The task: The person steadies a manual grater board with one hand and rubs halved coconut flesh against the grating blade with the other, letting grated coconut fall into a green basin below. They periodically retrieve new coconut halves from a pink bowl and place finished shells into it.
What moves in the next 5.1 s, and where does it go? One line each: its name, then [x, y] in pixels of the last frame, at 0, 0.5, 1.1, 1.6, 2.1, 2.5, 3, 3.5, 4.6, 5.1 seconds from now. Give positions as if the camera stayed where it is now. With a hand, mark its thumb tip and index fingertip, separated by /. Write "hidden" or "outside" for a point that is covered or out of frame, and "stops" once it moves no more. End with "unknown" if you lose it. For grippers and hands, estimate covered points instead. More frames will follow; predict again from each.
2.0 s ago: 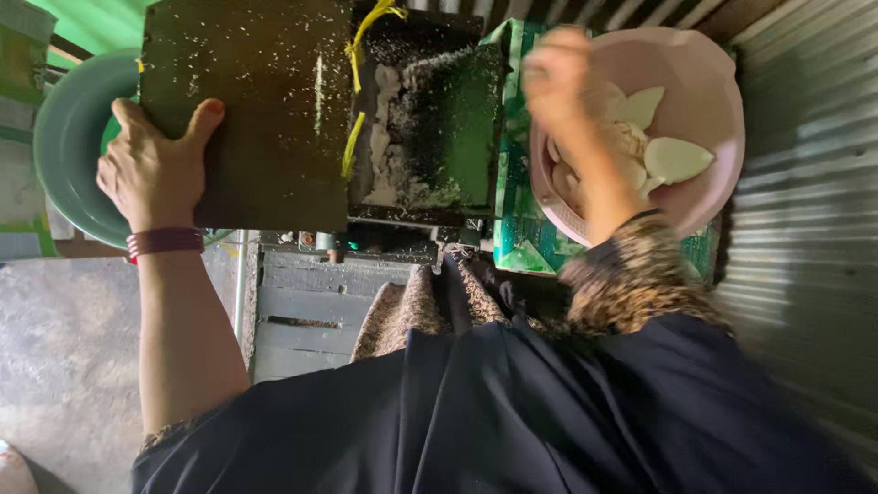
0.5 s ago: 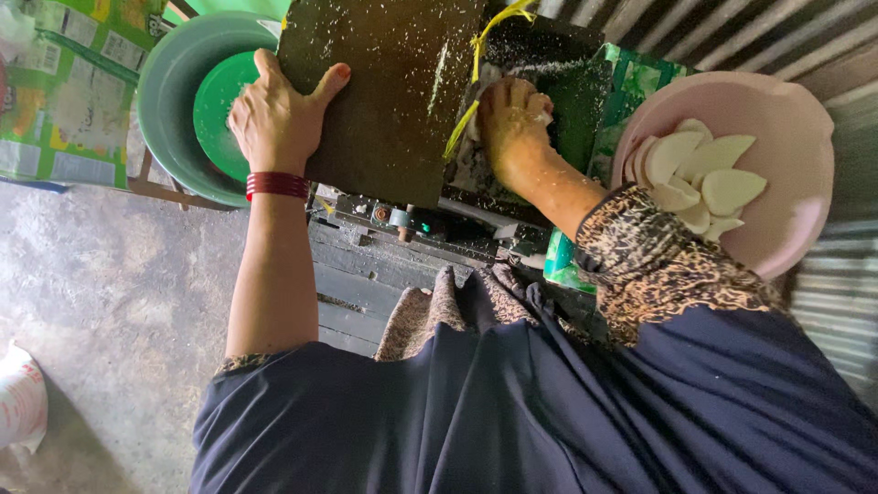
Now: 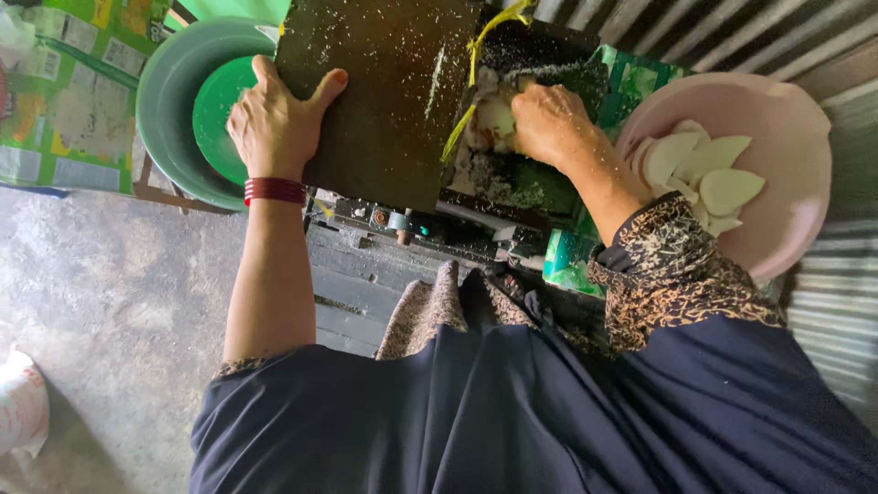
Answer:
brown-flecked coconut wedge: [668, 156] [668, 156] [668, 156] [668, 156] [668, 156] [668, 156] [668, 156] [668, 156] [680, 112] [502, 103]
right hand: [517, 134]/[529, 119] [510, 145]/[515, 142] [491, 144]/[490, 111] [511, 137]/[512, 138] [485, 148]/[488, 120] [487, 153]/[495, 137] [495, 145]/[503, 142] [486, 151]/[489, 146] [718, 130]/[722, 82] [529, 127]/[515, 79]

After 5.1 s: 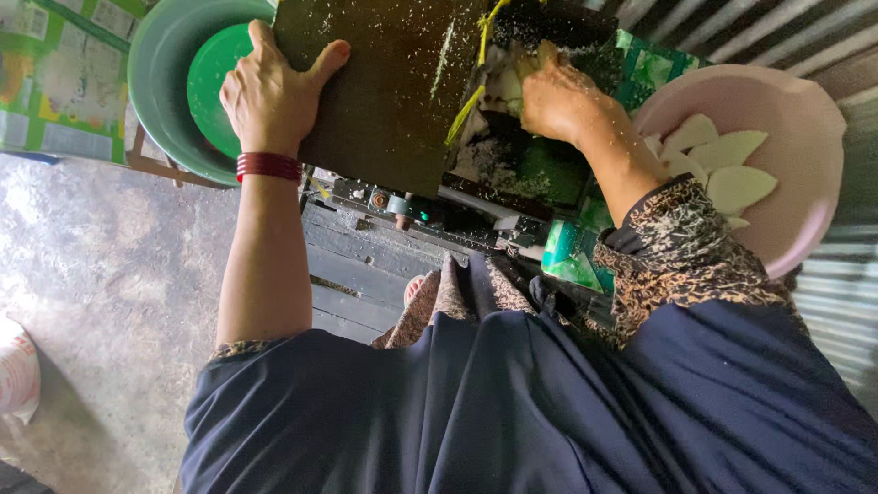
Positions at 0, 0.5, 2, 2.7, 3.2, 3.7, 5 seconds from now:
brown-flecked coconut wedge: [510, 85] [497, 95] [495, 109] [485, 114] [491, 120] [489, 126] hidden
right hand: [537, 112]/[526, 60] [517, 117]/[501, 80] [497, 131]/[507, 92] [503, 127]/[506, 99] [521, 132]/[524, 135] [512, 134]/[514, 140] [504, 134]/[513, 130]

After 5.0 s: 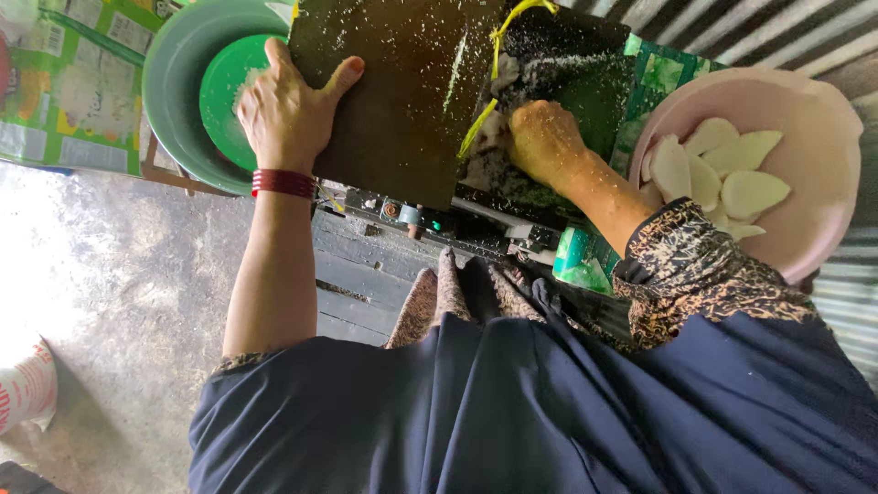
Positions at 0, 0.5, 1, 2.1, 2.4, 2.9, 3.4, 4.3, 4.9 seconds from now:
small coconut slice: [669, 166] [669, 166] [669, 166] [706, 125] [522, 115] [508, 122] [498, 124] hidden hidden
left hand: [360, 64]/[281, 62] [365, 68]/[288, 68] [363, 65]/[285, 61] [334, 72]/[257, 65] [351, 63]/[265, 49] [357, 62]/[278, 58] [361, 63]/[283, 65] stops
right hand: [513, 140]/[521, 136] [504, 139]/[509, 140] [491, 148]/[492, 139] [672, 137]/[679, 101] [533, 104]/[531, 82] [545, 138]/[546, 139] [526, 138]/[525, 125] [526, 144]/[529, 139] [498, 146]/[511, 139]

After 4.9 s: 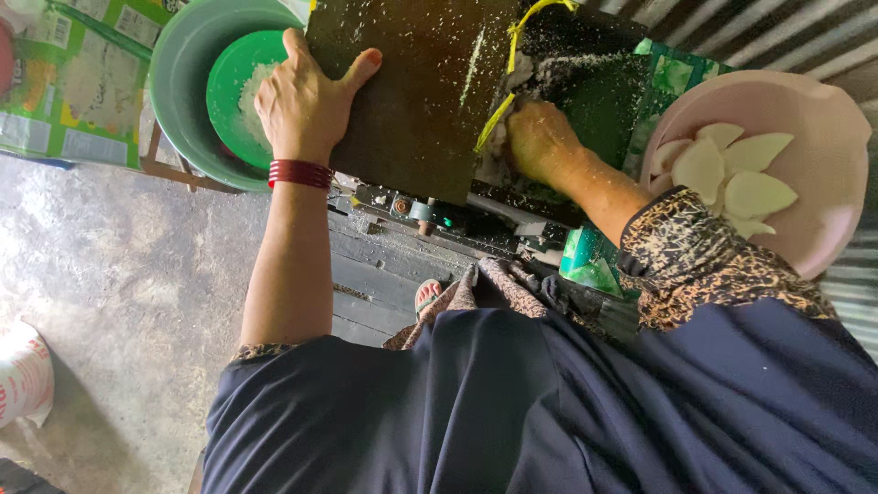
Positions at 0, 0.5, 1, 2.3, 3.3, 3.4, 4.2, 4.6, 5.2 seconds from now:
long curved coconut piece: [698, 169] [698, 169] [698, 169] [658, 68] [502, 113] [501, 110] [515, 110] [512, 103] [512, 112]
right hand: [505, 145]/[519, 138] [526, 142]/[527, 140] [499, 149]/[502, 142] [670, 91]/[698, 51] [515, 121]/[515, 80] [515, 125]/[512, 85] [531, 136]/[534, 113] [521, 136]/[516, 91] [511, 150]/[517, 112]

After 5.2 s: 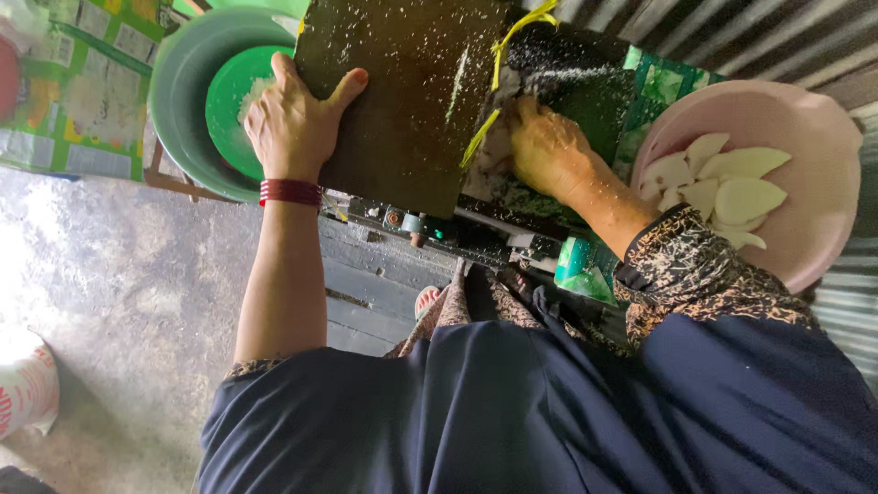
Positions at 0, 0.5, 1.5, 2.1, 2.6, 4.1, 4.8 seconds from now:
pointed coconut chunk: [667, 172] [667, 172] [667, 172] [667, 172] [667, 172] [665, 105] [515, 135]
left hand: [364, 77]/[289, 78] [367, 74]/[292, 75] [368, 73]/[293, 75] [367, 74]/[291, 79] [365, 74]/[288, 74] [357, 71]/[269, 55] [365, 75]/[291, 77]
right hand: [504, 160]/[509, 122] [520, 149]/[515, 134] [505, 165]/[511, 136] [505, 163]/[508, 153] [500, 163]/[499, 146] [676, 107]/[674, 93] [550, 135]/[528, 128]

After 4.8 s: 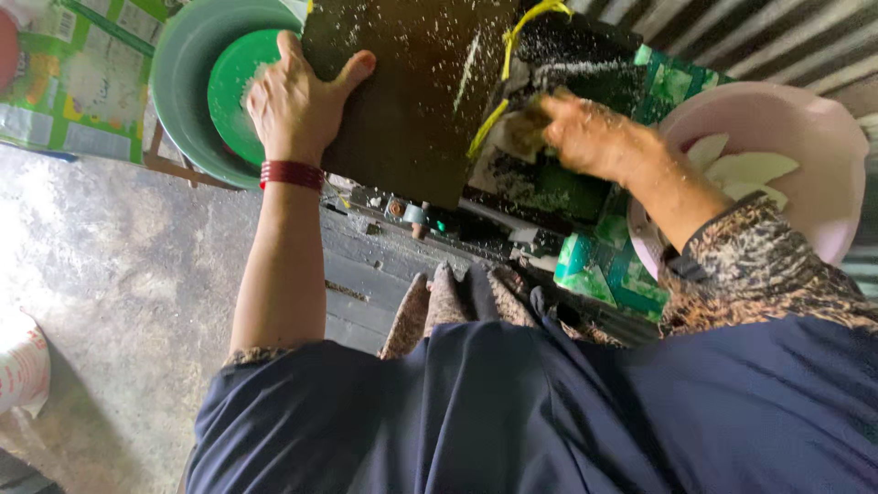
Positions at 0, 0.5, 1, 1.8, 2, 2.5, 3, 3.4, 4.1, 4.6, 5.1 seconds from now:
pointed coconut chunk: [521, 130] [513, 135] [506, 135] [563, 87] hidden hidden hidden hidden hidden hidden hidden
teardrop-shaped coconut piece: [755, 195] [755, 195] [755, 195] [755, 195] [729, 210] [720, 138] [522, 92] [517, 93] [510, 107] [515, 108] [513, 113]
left hand: [372, 61]/[296, 61] [375, 62]/[298, 62] [376, 64]/[301, 64] [343, 76]/[270, 59] [327, 85]/[263, 72] [352, 64]/[273, 54] [370, 61]/[289, 53] [369, 61]/[291, 57] stops
right hand: [556, 132]/[535, 123] [531, 142]/[506, 145] [511, 143]/[503, 117] [568, 110]/[578, 88] [712, 181]/[728, 170] [743, 148]/[762, 92] [551, 115]/[554, 111] [535, 117]/[539, 88] [523, 128]/[523, 94] [537, 125]/[550, 119] [524, 129]/[536, 115]

